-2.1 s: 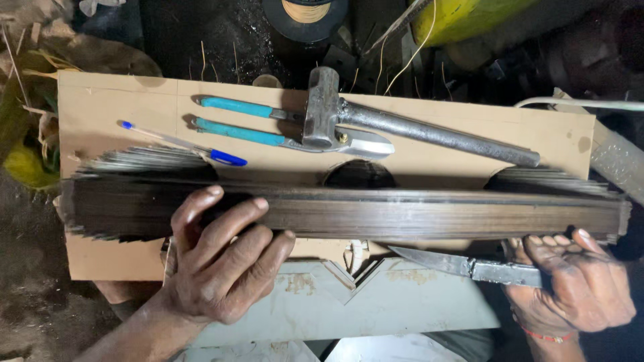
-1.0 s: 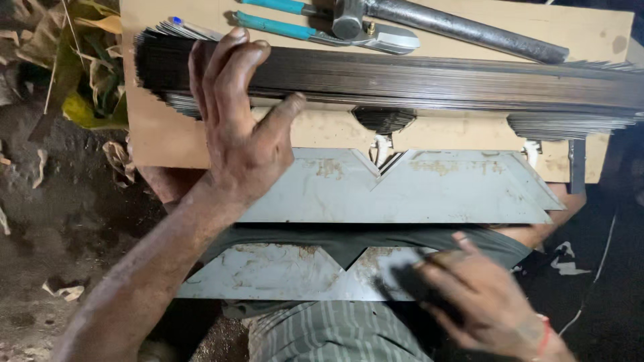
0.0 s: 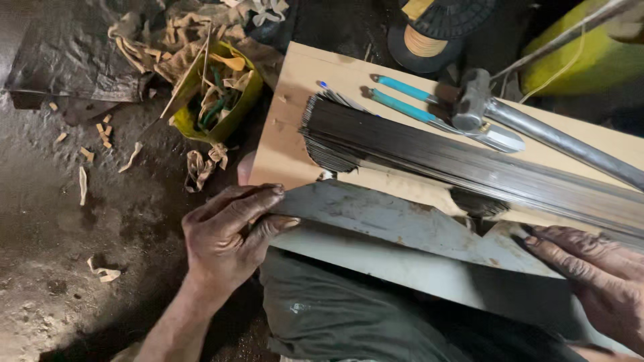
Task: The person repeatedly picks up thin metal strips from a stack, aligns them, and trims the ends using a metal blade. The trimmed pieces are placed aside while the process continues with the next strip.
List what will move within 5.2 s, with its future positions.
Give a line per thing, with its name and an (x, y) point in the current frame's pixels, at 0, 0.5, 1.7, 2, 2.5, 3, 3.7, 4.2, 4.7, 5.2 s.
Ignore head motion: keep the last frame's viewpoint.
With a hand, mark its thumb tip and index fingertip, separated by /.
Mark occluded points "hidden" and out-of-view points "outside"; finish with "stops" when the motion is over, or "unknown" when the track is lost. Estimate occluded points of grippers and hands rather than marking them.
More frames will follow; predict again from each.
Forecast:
thin V-notched metal strip: (438, 236) (375, 208) (367, 208) (364, 206) (429, 213) (417, 228) (407, 245) (401, 259) (412, 235) (471, 219)
left hand: (290, 219)/(282, 194) (297, 199)/(265, 152) (321, 194)/(287, 139) (320, 193)/(280, 141) (271, 171)/(277, 168) (234, 150)/(232, 149) (247, 159)/(244, 153) (251, 164)/(248, 154) (252, 157)/(249, 143) (470, 204)/(494, 192)
right hand: (557, 272)/(534, 241) (408, 233)/(394, 206) (393, 211)/(394, 182) (385, 204)/(382, 179) (489, 237)/(502, 207) (566, 257)/(572, 235) (506, 254)/(564, 240) (513, 282)/(579, 281) (514, 246)/(560, 225) outside

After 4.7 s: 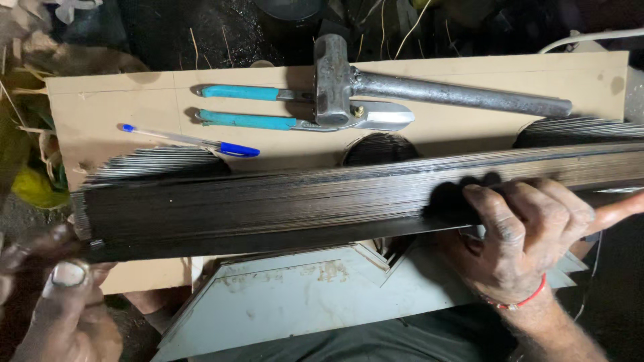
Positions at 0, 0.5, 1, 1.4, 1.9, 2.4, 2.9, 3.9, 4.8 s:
metal knife blade with taped handle: hidden (626, 228) (609, 252) (603, 261) (531, 278) hidden hidden hidden (471, 255)
thin V-notched metal strip: (337, 234) (417, 219) (373, 219) (374, 256) (391, 242) (381, 253) (385, 247) (382, 241) (391, 226)
left hand: (85, 246)/(66, 231) (366, 224)/(388, 200) (376, 229)/(362, 224) (373, 238)/(359, 239) (369, 248)/(353, 248) (365, 246)/(352, 247) (373, 239)/(358, 244) (375, 241)/(357, 239) (384, 234)/(365, 221)
right hand: (436, 222)/(474, 189) (578, 225)/outside (612, 211)/(626, 207) (606, 259)/(619, 248) (568, 289)/(555, 264) (550, 269)/(542, 238) (573, 268)/(554, 235) (571, 275)/(541, 226) (494, 292)/(478, 271)

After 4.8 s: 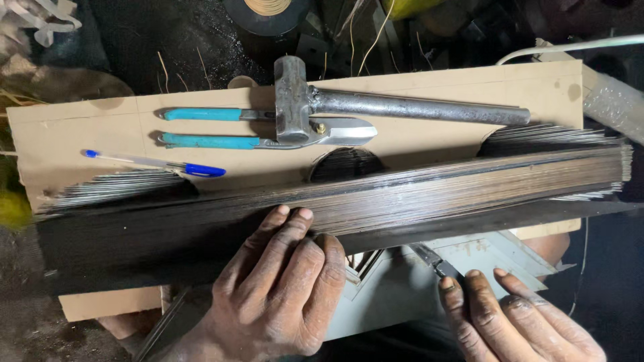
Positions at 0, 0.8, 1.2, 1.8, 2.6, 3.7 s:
metal knife blade with taped handle: (441, 265) (557, 199) hidden hidden (560, 212) (560, 212)
thin V-notched metal strip: (352, 242) (350, 221) (348, 214) (346, 218) hidden hidden
thin V-notched metal strip: (357, 314) (357, 314) (357, 314) (357, 314) (354, 316) (350, 281)
left hand: (344, 251)/(327, 239) (298, 231)/(307, 212) (130, 257)/(85, 257) (188, 259)/(148, 259) (278, 315)/(240, 263) (197, 292)/(215, 253)
right hand: (465, 301)/(449, 281) (576, 213)/(584, 202) (498, 222)/(499, 220) (477, 215)/(468, 205) (412, 308)/(406, 261) (560, 281)/(554, 269)

